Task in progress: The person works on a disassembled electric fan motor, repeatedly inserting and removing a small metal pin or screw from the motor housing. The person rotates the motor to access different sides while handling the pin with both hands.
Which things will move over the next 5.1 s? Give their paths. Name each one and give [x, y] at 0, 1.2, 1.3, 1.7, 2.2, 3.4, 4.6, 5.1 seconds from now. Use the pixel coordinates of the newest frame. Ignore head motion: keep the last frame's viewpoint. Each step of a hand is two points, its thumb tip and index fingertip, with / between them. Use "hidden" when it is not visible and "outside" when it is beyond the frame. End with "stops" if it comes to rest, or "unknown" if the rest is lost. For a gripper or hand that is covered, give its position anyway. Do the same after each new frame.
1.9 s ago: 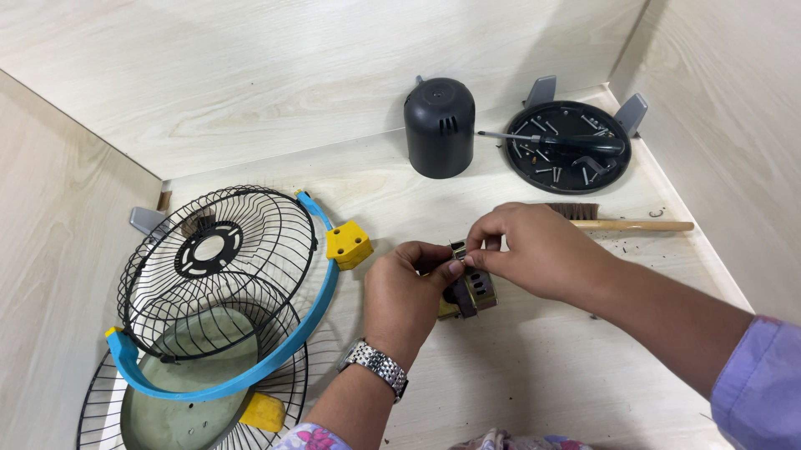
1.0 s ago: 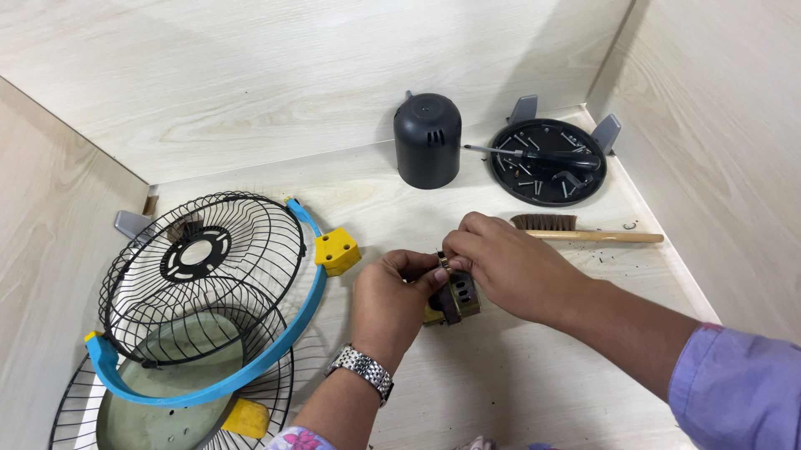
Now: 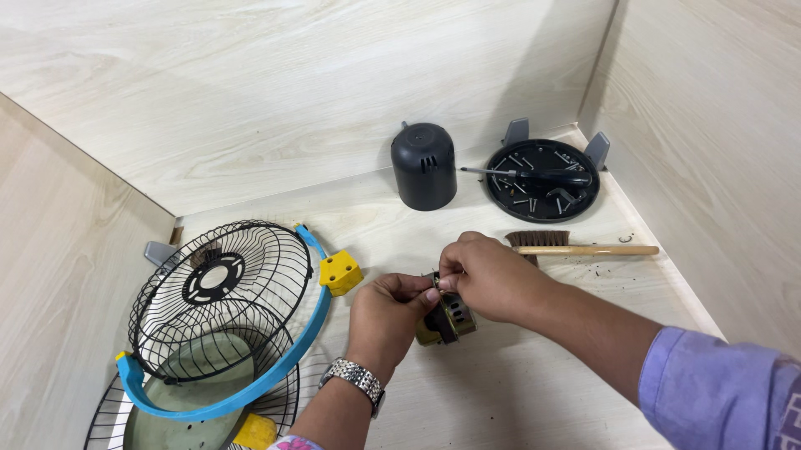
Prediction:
small metal pin: [436, 283] [442, 283] [442, 282] [441, 283] [444, 286] [450, 288] stops
right hand: [442, 286]/[452, 286] [446, 288]/[454, 288] [445, 283]/[452, 281] [449, 285]/[458, 288] [447, 280]/[455, 291] [456, 292]/[458, 295] [458, 292]/[456, 290] [454, 293]/[468, 297]

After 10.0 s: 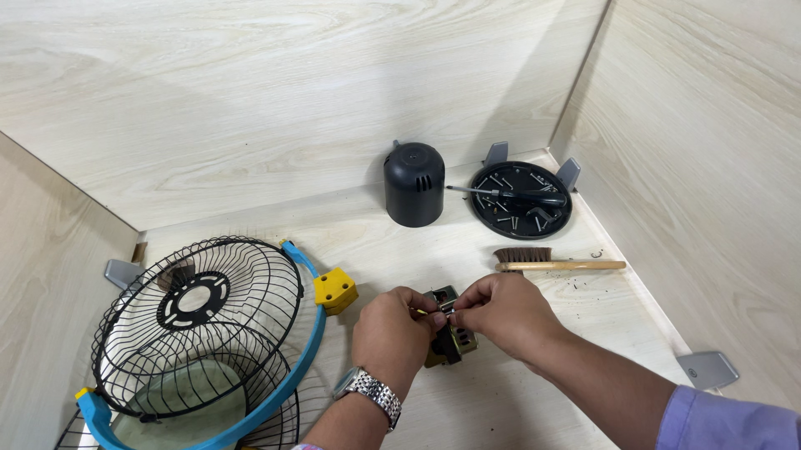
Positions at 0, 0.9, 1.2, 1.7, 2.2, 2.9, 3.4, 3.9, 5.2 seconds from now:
right hand: [453, 322]/[458, 316] [458, 309]/[462, 312] [459, 316]/[467, 320] [455, 320]/[457, 317] [454, 311]/[459, 314] stops

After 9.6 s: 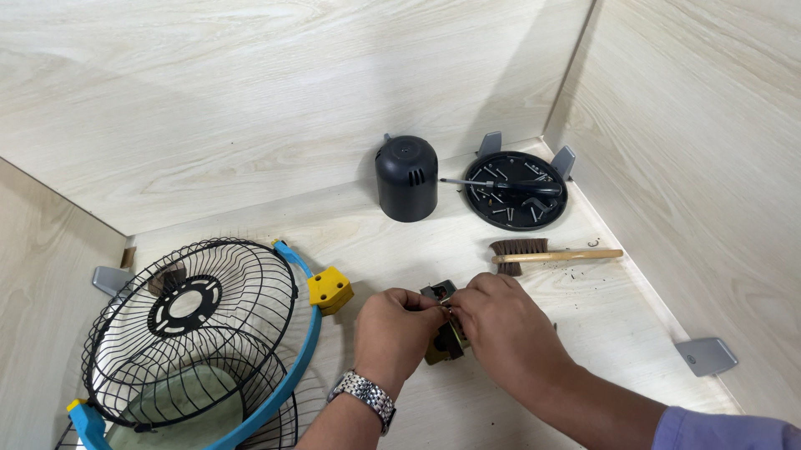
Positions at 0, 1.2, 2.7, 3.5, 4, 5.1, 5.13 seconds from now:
right hand: [460, 315]/[453, 302] [450, 304]/[452, 302] [450, 305]/[461, 314] [450, 306]/[452, 300] [446, 294]/[446, 299] [449, 298]/[447, 294] [451, 299]/[448, 294]

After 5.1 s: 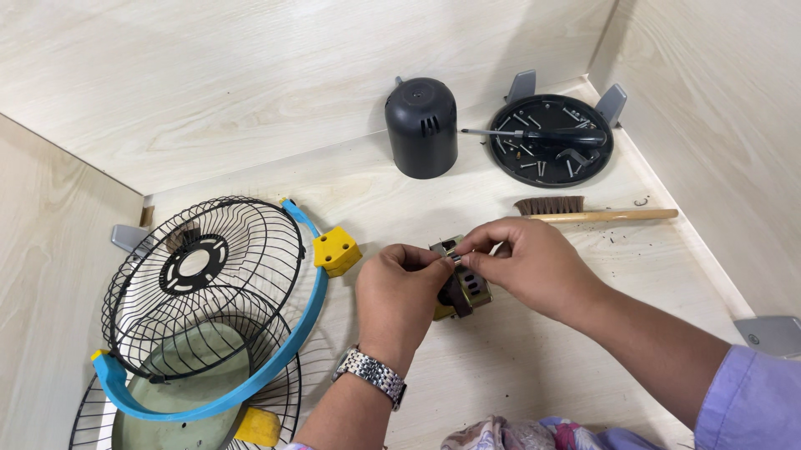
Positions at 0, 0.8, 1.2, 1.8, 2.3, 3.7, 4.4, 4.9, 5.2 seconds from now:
right hand: [465, 261]/[463, 256] [462, 248]/[462, 248] [457, 239]/[465, 254] [452, 244]/[465, 254] [458, 229]/[466, 251] [454, 252]/[463, 253] [454, 233]/[470, 254] [449, 253]/[469, 256] [448, 258]/[469, 258]

